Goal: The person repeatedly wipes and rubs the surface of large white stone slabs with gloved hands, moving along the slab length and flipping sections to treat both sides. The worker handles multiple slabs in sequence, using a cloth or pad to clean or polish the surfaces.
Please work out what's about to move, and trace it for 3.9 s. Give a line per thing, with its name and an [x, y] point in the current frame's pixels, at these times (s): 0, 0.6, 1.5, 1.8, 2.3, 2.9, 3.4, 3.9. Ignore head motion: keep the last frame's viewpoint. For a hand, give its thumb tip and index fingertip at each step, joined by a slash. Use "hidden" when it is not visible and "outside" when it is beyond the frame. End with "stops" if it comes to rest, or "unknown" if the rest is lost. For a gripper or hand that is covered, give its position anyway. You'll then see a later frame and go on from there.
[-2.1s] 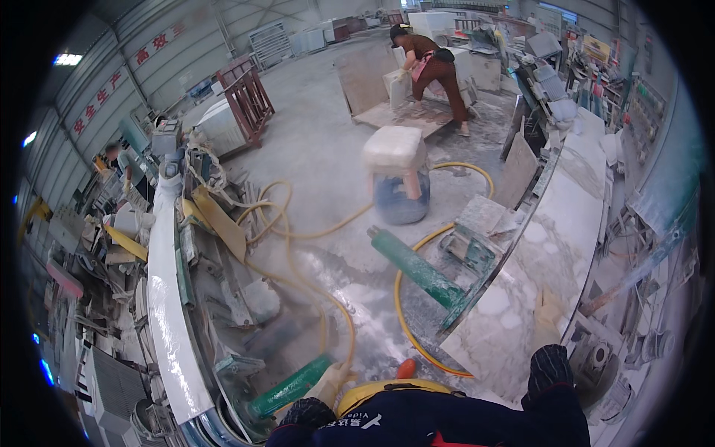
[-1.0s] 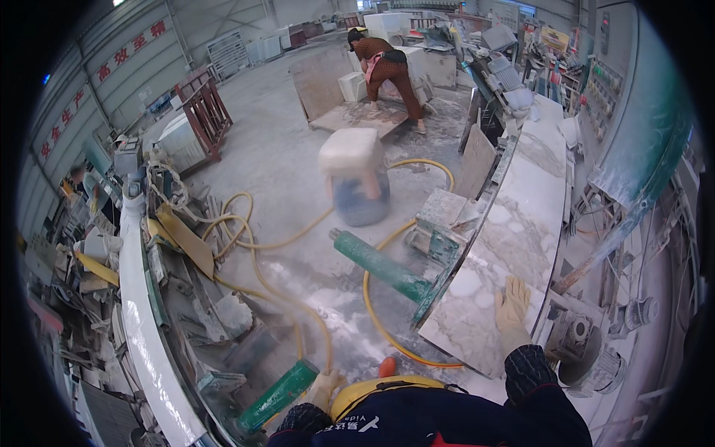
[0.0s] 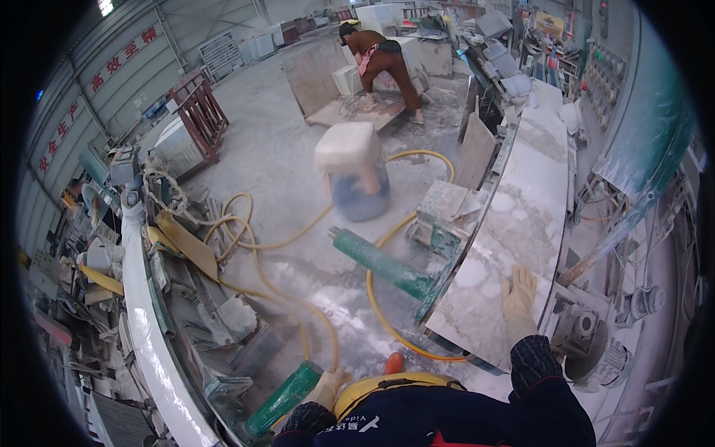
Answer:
left hand: [343, 366]/[344, 368] [340, 366]/[343, 368] [327, 385]/[329, 383] [265, 420]/[265, 415] [215, 446]/outside stops

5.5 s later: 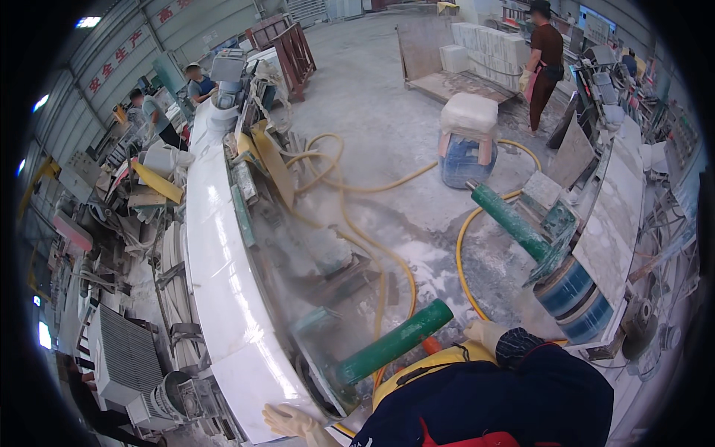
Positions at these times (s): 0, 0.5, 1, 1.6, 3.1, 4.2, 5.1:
plain white square stone slab: [261, 388] [260, 389] [258, 396] [256, 404] [561, 285] [600, 288] [594, 285]
right hand: [464, 332]/[464, 331] [466, 328]/[468, 328] [462, 279]/[465, 273] [283, 367]/[283, 366] [551, 345]/[539, 342] [569, 355]/[559, 349] [563, 355]/[555, 351]

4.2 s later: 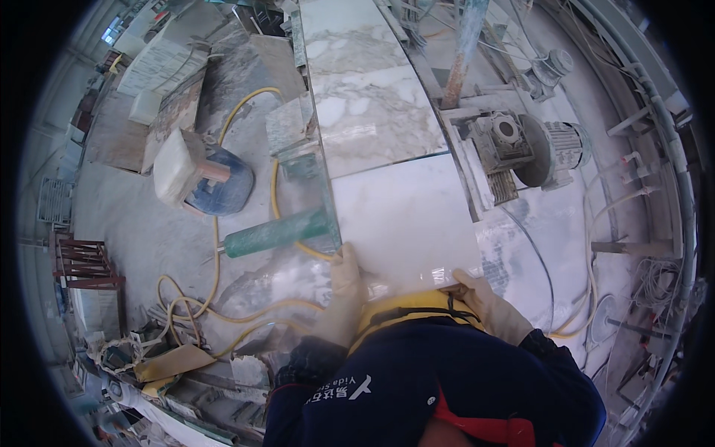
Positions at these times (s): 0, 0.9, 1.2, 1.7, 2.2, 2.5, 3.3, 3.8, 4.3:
plain white square stone slab: [404, 226] [399, 210] [399, 207] [397, 214] [401, 208] [399, 206] [395, 195] stops
left hand: [348, 243]/[360, 247] [346, 237]/[352, 240] [351, 235]/[356, 235] [345, 239]/[360, 238] [350, 225]/[363, 226] [351, 237]/[362, 236] [373, 269]/[383, 261] [353, 284]/[361, 277] [302, 314]/[306, 313]
right hand: [457, 271]/[443, 271] [456, 264]/[446, 262] [458, 260]/[450, 260] [458, 250]/[443, 265] [458, 240]/[446, 255] [457, 234]/[446, 247] [457, 237]/[442, 246] [421, 266]/[412, 266] [353, 255]/[351, 257]

